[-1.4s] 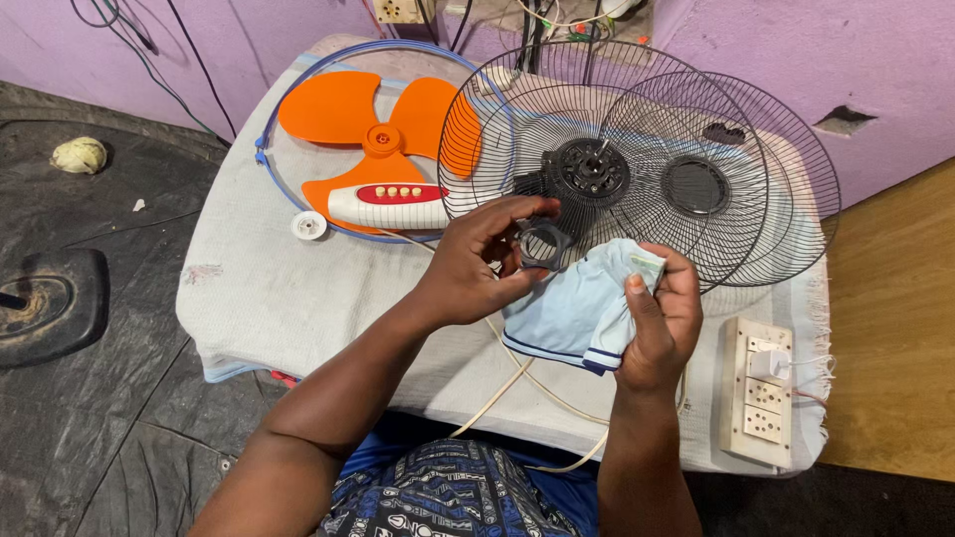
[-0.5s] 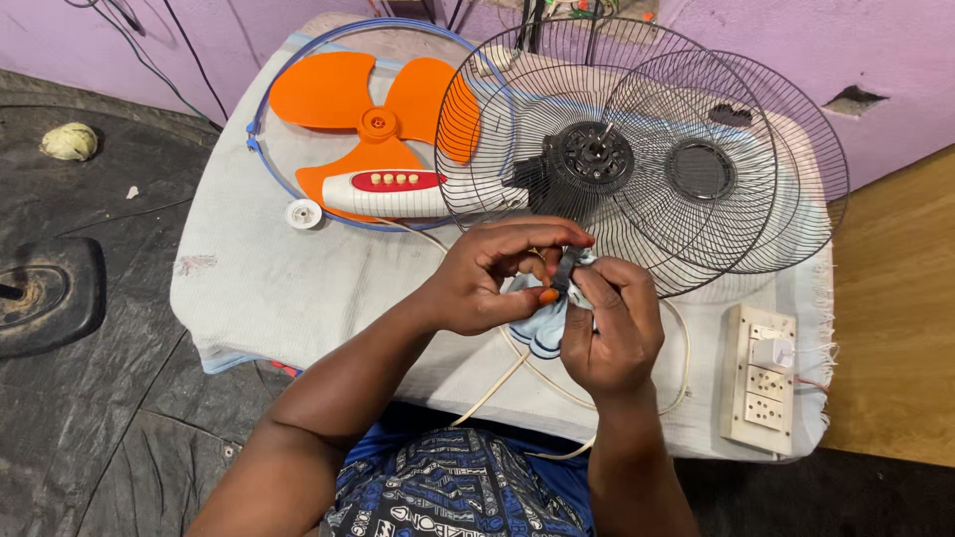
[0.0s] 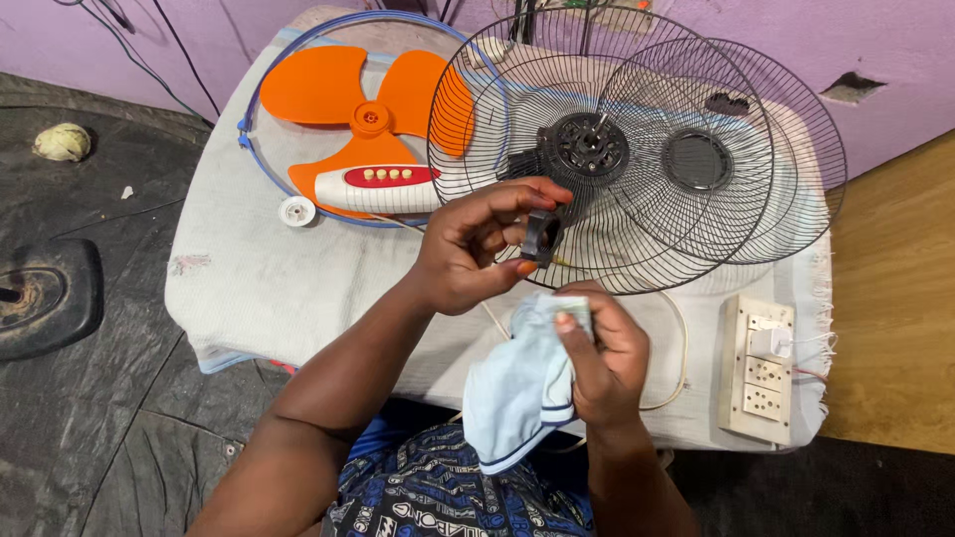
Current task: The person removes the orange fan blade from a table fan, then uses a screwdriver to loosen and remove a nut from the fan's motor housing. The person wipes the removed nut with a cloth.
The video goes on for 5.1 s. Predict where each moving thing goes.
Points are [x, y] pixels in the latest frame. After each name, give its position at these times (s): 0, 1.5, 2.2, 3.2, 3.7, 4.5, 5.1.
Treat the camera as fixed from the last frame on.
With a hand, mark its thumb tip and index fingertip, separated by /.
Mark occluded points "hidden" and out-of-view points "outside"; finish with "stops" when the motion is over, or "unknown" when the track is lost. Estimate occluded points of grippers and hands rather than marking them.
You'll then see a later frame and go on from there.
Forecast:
black plastic ring nut: [542, 237] [560, 276] [563, 286] [573, 304] [560, 299] [545, 286] [554, 293]
light blue cloth with navy trim: [522, 383] [546, 344] [549, 346] [540, 372] [544, 390] [549, 346] [546, 342]
left hand: [531, 271]/[549, 210] [537, 300]/[568, 243] [545, 310]/[581, 259] [544, 322]/[582, 279] [533, 324]/[570, 303] [519, 258]/[560, 259] [539, 302]/[560, 267]
right hand: [563, 319]/[560, 311] [570, 308]/[584, 297] [563, 317]/[573, 298] [568, 327]/[576, 314] [588, 331]/[571, 311] [576, 302]/[592, 296] [559, 293]/[579, 285]

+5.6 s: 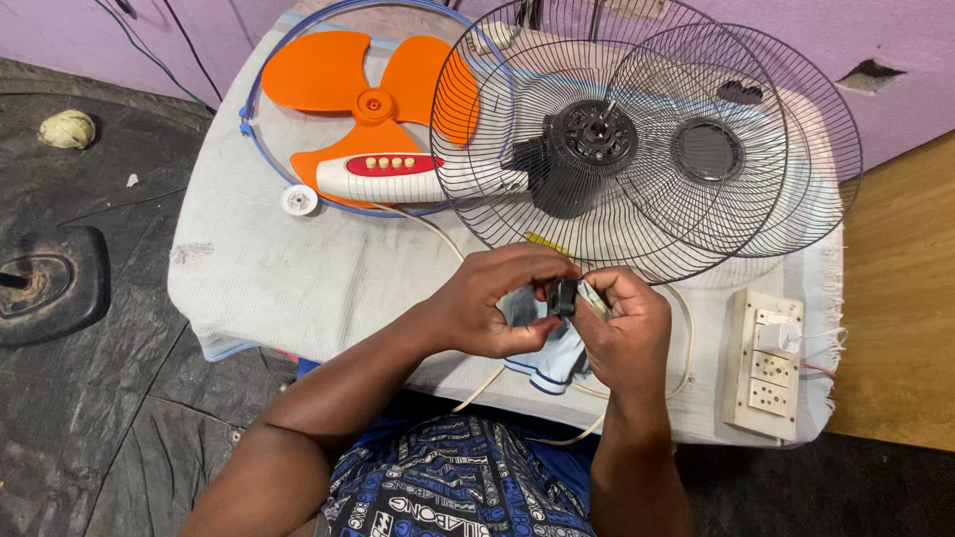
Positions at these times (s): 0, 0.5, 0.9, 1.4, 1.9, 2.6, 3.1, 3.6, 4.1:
black plastic ring nut: [561, 297] [580, 301] [544, 284] [548, 289] [551, 293] [546, 278] [568, 309] [575, 307] [536, 246]
light blue cloth with navy trim: [548, 345] [552, 370] [548, 359] [544, 349] [557, 344] [535, 344] [542, 346] [576, 346] [511, 352]
left hand: [550, 325]/[568, 269] [553, 334]/[577, 320] [539, 315]/[546, 256] [542, 313]/[561, 261] [544, 319]/[560, 265] [544, 309]/[553, 246] [565, 340]/[580, 280] [567, 337]/[592, 280] [531, 274]/[542, 219]
right hand: [569, 296]/[577, 286] [574, 311]/[573, 304] [584, 314]/[585, 307] [567, 303]/[586, 296] [595, 300]/[609, 294] [578, 317]/[580, 306] [584, 315]/[588, 308] [610, 312]/[614, 303] [538, 326]/[530, 317]

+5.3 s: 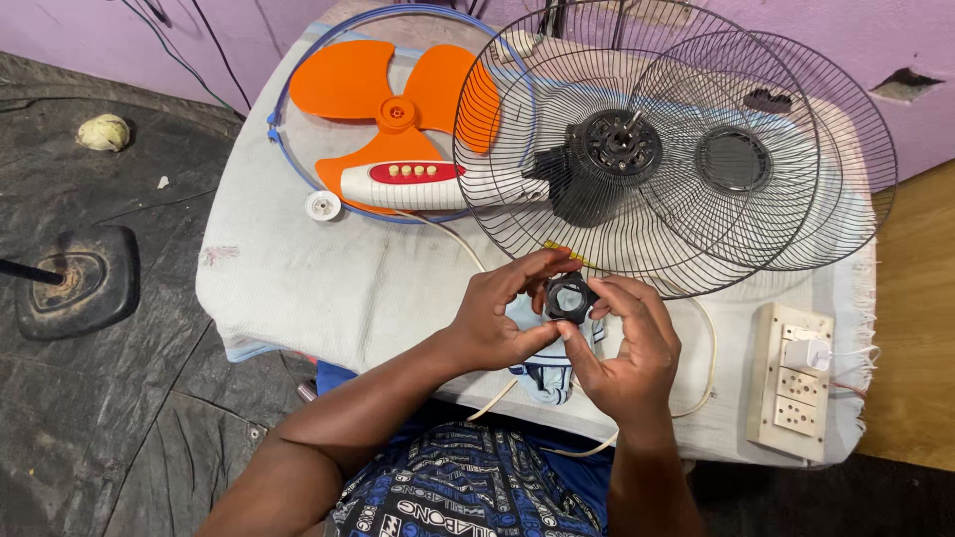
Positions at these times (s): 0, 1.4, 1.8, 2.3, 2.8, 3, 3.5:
black plastic ring nut: [569, 298] [566, 300] [566, 278] [570, 270] [567, 271] [567, 271] [564, 286]
left hand: [563, 329]/[562, 248] [536, 323]/[540, 283] [530, 291]/[542, 266] [533, 276]/[543, 259] [532, 275]/[540, 263] [534, 277]/[541, 263] [535, 278]/[534, 272]
right hand: [560, 322]/[593, 278] [595, 317]/[609, 300] [592, 293]/[602, 276] [603, 285]/[603, 275] [602, 287]/[600, 279] [602, 287]/[602, 279] [594, 293]/[587, 283]

